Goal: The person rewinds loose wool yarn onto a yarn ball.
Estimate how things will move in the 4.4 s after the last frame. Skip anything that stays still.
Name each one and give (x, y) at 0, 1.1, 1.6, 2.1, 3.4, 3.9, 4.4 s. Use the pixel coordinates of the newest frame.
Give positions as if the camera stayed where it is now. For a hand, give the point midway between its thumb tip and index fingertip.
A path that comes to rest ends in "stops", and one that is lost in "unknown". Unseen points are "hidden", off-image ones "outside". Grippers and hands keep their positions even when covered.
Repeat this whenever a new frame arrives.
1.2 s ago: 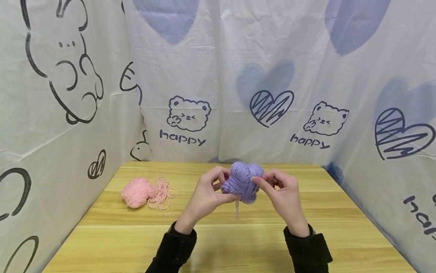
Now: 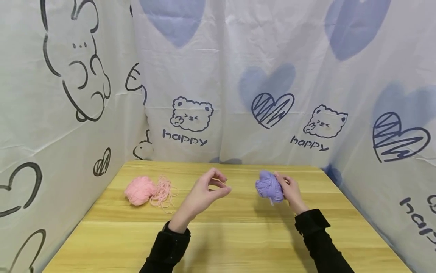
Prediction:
purple yarn ball: (270, 187) (288, 198) (288, 194) stops
pink yarn ball: (140, 190) (140, 190) (140, 190) (148, 191) (225, 158) (237, 163) (232, 174)
left hand: (226, 186) (147, 170) (129, 180) (133, 183) (216, 149) (225, 153) (222, 169)
right hand: (274, 176) (293, 190) (298, 184) (300, 186) (243, 155) (238, 169) (247, 167)

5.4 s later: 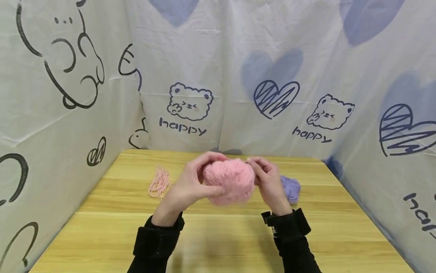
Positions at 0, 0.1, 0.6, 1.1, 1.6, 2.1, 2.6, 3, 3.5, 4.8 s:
pink yarn ball: (229, 181) (226, 173) (207, 155) (215, 157) (231, 176) (239, 190) (239, 193) (229, 176) (211, 157) (232, 184)
left hand: (225, 174) (220, 167) (202, 150) (214, 158) (229, 179) (237, 191) (237, 190) (223, 169) (205, 152) (232, 186)
right hand: (246, 162) (242, 165) (229, 179) (236, 184) (248, 181) (250, 179) (245, 176) (238, 179) (232, 184) (255, 182)

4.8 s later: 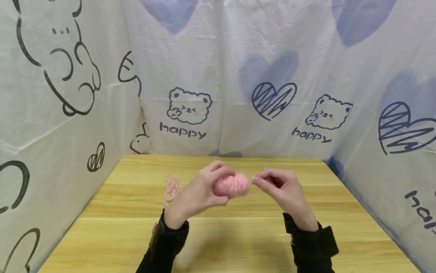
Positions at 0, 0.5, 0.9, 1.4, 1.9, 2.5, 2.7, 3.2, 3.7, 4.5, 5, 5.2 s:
pink yarn ball: (230, 185) (237, 198) (237, 202) (232, 190) (215, 166) (213, 164) (210, 161) (225, 175) (232, 195) (222, 171) (218, 166) (213, 162)
left hand: (230, 187) (238, 200) (238, 204) (230, 188) (210, 160) (209, 157) (210, 157) (226, 177) (232, 196) (217, 165) (215, 160) (214, 160)
right hand: (253, 183) (247, 182) (245, 184) (238, 181) (229, 186) (230, 189) (231, 191) (245, 185) (248, 180) (236, 185) (230, 184) (227, 187)

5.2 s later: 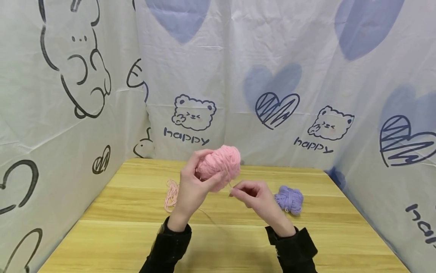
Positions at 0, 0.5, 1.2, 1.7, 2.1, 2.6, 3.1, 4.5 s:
pink yarn ball: (219, 168) (233, 187) (238, 203) (240, 197) (232, 179) (226, 172) (220, 168) (239, 205)
left hand: (220, 165) (233, 189) (238, 204) (235, 193) (226, 173) (219, 166) (214, 161) (240, 206)
right hand: (231, 193) (246, 191) (250, 188) (244, 186) (243, 189) (238, 187) (236, 189) (250, 187)

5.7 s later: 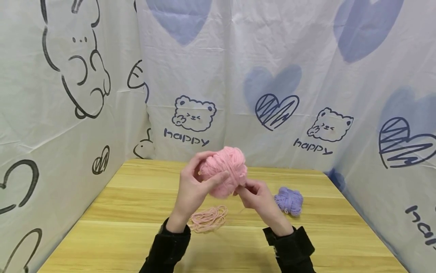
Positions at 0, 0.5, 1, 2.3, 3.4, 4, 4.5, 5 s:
pink yarn ball: (223, 172) (225, 171) (235, 189) (234, 183) (237, 187) (240, 196) (238, 190) (235, 184)
left hand: (220, 166) (227, 171) (237, 193) (227, 178) (233, 188) (237, 196) (233, 187) (230, 181)
right hand: (233, 191) (235, 193) (249, 185) (243, 195) (249, 183) (245, 184) (241, 180) (241, 183)

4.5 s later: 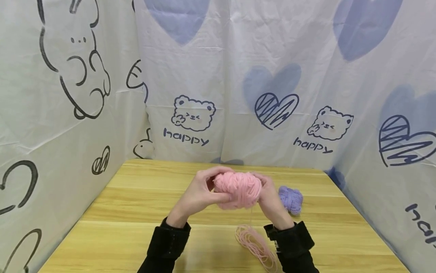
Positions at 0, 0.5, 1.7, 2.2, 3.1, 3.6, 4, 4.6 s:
pink yarn ball: (237, 190) (234, 184) (224, 170) (226, 172) (237, 196) (238, 197) (232, 182) (226, 179)
left hand: (232, 187) (229, 181) (220, 166) (225, 173) (235, 198) (232, 193) (225, 178) (220, 170)
right hand: (240, 180) (240, 183) (233, 189) (239, 190) (246, 185) (240, 188) (241, 188) (243, 184)

